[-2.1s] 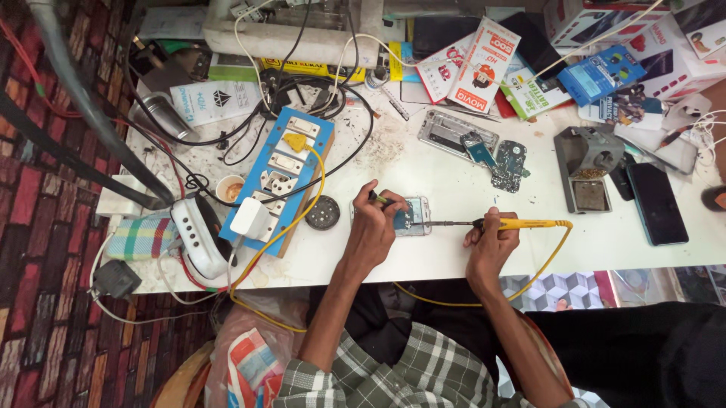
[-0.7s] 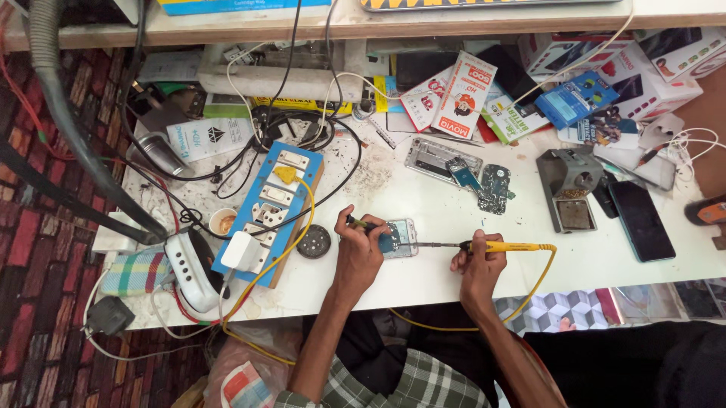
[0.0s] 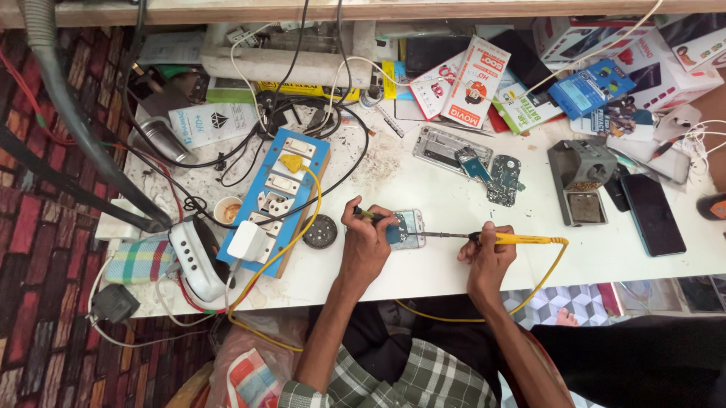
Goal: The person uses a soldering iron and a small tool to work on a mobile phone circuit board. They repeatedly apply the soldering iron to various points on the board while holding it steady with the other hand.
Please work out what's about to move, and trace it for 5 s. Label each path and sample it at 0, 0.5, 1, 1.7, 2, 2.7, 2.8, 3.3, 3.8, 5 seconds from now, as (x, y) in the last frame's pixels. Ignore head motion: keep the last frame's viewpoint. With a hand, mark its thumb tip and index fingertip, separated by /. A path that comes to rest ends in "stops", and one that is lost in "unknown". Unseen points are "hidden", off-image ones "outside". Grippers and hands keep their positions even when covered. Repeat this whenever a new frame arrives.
yellow soldering iron: (495, 238) (492, 236) (495, 238) (496, 240) (495, 239) (482, 244) (481, 246) (483, 245) (489, 242) (500, 240)
left hand: (384, 219)/(369, 210) (385, 217)/(369, 206) (384, 217)/(370, 210) (388, 218)/(385, 209) (389, 219)/(388, 215) (380, 219)/(363, 206) (381, 220)/(362, 207) (379, 216)/(362, 203) (381, 213)/(365, 200) (387, 209)/(377, 204)
right hand: (490, 223)/(486, 239) (488, 222)/(486, 237) (489, 223)/(487, 237) (490, 223)/(485, 238) (489, 225)/(484, 238) (474, 229)/(476, 239) (472, 229)/(475, 239) (476, 227)/(478, 237) (484, 226)/(483, 237) (493, 224)/(487, 237)

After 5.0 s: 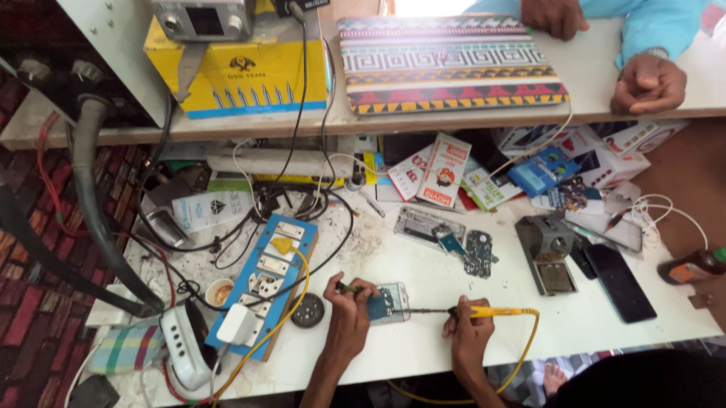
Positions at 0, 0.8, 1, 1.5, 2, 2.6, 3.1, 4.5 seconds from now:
left hand: (363, 288)/(354, 284) (364, 284)/(352, 279) (364, 288)/(353, 282) (369, 287)/(357, 279) (368, 290)/(368, 292) (367, 292)/(371, 295) (369, 292)/(364, 289) (370, 298)/(375, 297)

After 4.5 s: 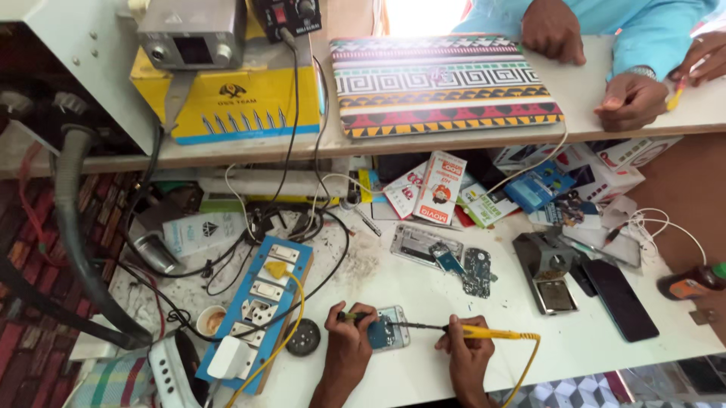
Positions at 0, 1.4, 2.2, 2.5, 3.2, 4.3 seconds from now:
yellow soldering iron: (464, 331) (456, 351) (460, 349) (462, 345) (449, 352) (480, 332)
left hand: (367, 319)/(371, 318) (362, 313)/(359, 306) (364, 311)/(348, 310) (363, 311)/(347, 312) (363, 314)/(346, 301) (361, 314)/(360, 316)
right hand: (454, 319)/(456, 328) (444, 337)/(444, 341) (452, 334)/(450, 340) (454, 332)/(452, 340) (436, 339)/(441, 343) (472, 314)/(467, 326)

